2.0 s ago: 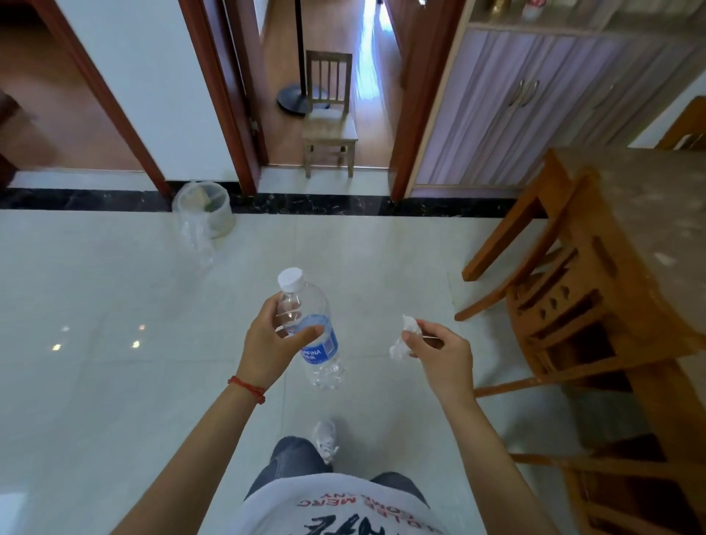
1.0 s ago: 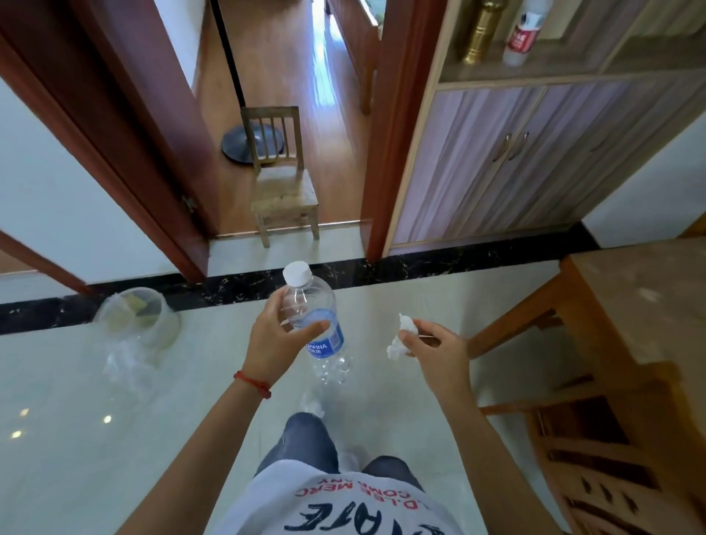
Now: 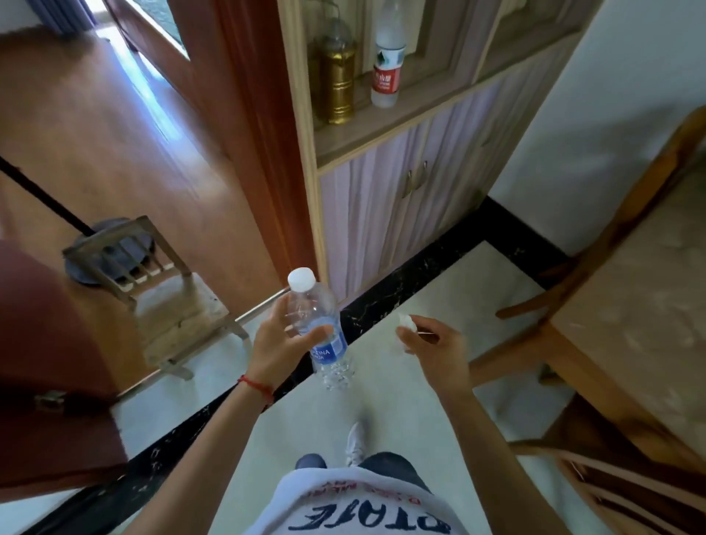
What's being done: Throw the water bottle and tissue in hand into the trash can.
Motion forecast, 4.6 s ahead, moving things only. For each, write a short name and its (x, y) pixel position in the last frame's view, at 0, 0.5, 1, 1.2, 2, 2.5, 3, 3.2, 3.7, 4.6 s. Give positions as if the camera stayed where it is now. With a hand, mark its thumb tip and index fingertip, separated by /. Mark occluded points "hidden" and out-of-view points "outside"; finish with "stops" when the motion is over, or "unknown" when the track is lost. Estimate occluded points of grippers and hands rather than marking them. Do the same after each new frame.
clear water bottle with blue label: (320, 329) (424, 260) (481, 183) (504, 148) (595, 89) (643, 71) outside outside outside outside
crumpled white tissue: (407, 325) (493, 290) (536, 216) (558, 174) (636, 112) (677, 94) outside outside outside hidden
left hand: (329, 328)/(310, 293) (433, 261)/(427, 232) (485, 184)/(486, 160) (508, 152)/(513, 124) (597, 92)/(603, 70) (653, 68)/(650, 61) outside outside outside outside
right hand: (398, 328)/(403, 320) (495, 284)/(497, 280) (538, 209)/(542, 209) (558, 174)/(561, 166) (640, 106)/(643, 108) (683, 87)/(685, 92) outside outside outside outside

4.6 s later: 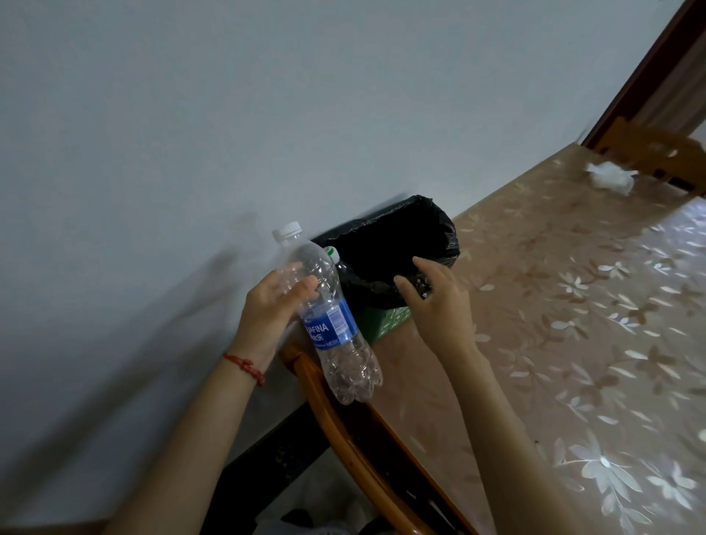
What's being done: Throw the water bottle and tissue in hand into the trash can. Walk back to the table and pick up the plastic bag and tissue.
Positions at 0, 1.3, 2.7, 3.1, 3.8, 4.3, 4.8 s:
clear water bottle with blue label: (327, 314) (356, 253) hidden hidden hidden hidden hidden
left hand: (314, 281)/(309, 264) (347, 225)/(307, 216) (299, 422)/(280, 384) (429, 480)/(409, 423) outside outside unknown
right hand: (397, 277)/(414, 257) (401, 370)/(412, 341) (384, 435)/(399, 401) outside/(532, 500) outside outside unknown

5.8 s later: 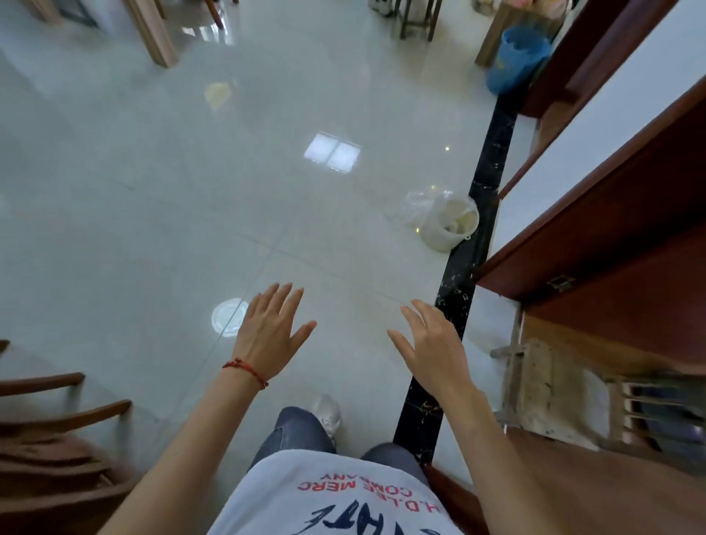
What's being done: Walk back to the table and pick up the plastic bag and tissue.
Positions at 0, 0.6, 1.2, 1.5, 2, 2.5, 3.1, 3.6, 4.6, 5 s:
left hand: (320, 311)/(295, 296) (244, 196)/(226, 222) (144, 180)/(127, 217) (65, 171)/(28, 173) outside outside outside outside outside outside
right hand: (392, 332)/(407, 310) (317, 192)/(318, 176) (208, 157)/(202, 146) (125, 131)/(123, 120) (6, 83)/(9, 77) outside outside outside outside outside

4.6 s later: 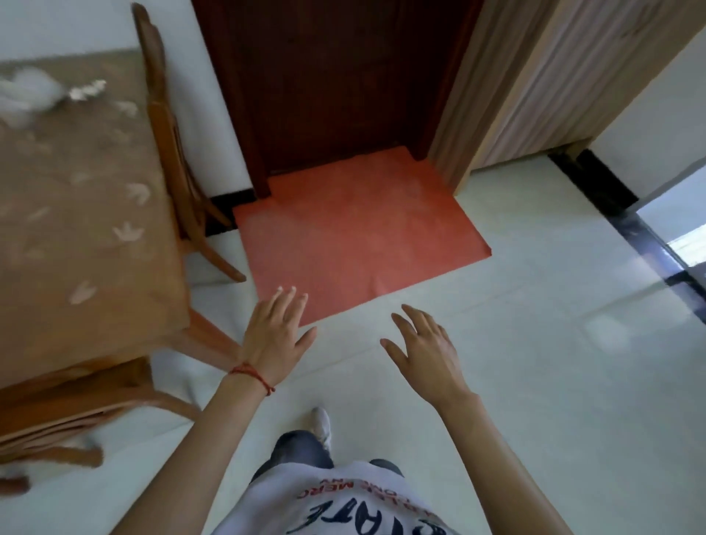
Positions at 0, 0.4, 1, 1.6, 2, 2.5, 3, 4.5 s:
left hand: (318, 326)/(299, 300) (287, 244)/(267, 244) (305, 118)/(279, 134) (256, 43)/(238, 61) (221, 14)/(206, 34) outside/(151, 13) (117, 23)/(97, 47) (53, 59)/(64, 108)
right hand: (384, 337)/(396, 313) (354, 255)/(363, 236) (358, 132)/(359, 121) (297, 51)/(299, 43) (264, 18)/(265, 12) outside outside (90, 92)/(75, 93)

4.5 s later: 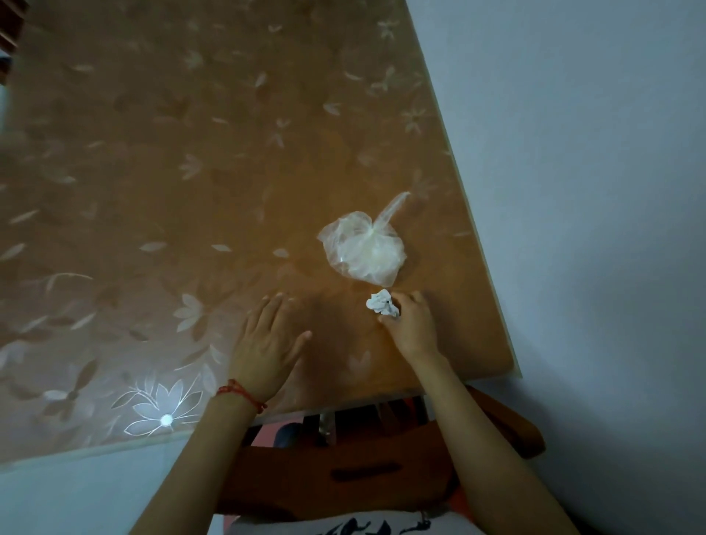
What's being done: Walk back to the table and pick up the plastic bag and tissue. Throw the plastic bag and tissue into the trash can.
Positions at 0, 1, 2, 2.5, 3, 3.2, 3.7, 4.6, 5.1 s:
knotted translucent plastic bag: (364, 248) (364, 248) (353, 254) (268, 262) (149, 307) (85, 368) outside outside outside
twisted white tissue: (383, 303) (429, 311) (421, 319) (367, 309) (287, 319) (249, 336) (30, 519) outside outside
left hand: (315, 321)/(292, 309) (364, 279)/(358, 284) (354, 274)/(344, 268) (270, 288)/(262, 284) (160, 340)/(151, 335) (108, 403)/(112, 412) outside outside outside
right hand: (381, 314)/(385, 291) (427, 309)/(432, 302) (418, 318)/(422, 309) (362, 308)/(364, 302) (283, 318)/(281, 313) (243, 338)/(240, 333) (14, 534)/(27, 513) outside outside

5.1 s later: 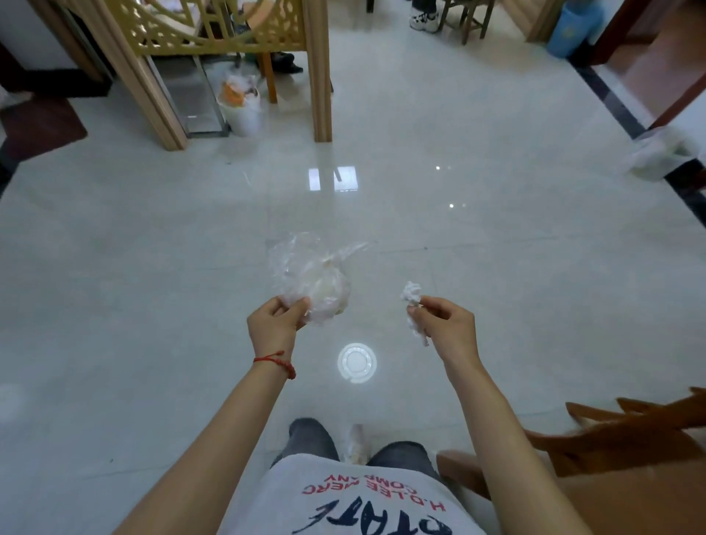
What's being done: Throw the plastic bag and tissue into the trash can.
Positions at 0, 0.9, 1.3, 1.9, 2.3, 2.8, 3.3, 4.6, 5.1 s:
knotted translucent plastic bag: (311, 277) (447, 163) (542, 191) (696, 165) outside outside outside outside outside
twisted white tissue: (414, 304) (489, 225) (571, 261) outside outside outside outside outside outside
left hand: (308, 297)/(304, 308) (433, 173)/(424, 174) (523, 196)/(511, 195) (673, 170)/(660, 164) outside outside outside outside outside
right hand: (411, 309)/(409, 302) (486, 222)/(493, 220) (567, 257)/(576, 258) outside outside outside outside outside outside

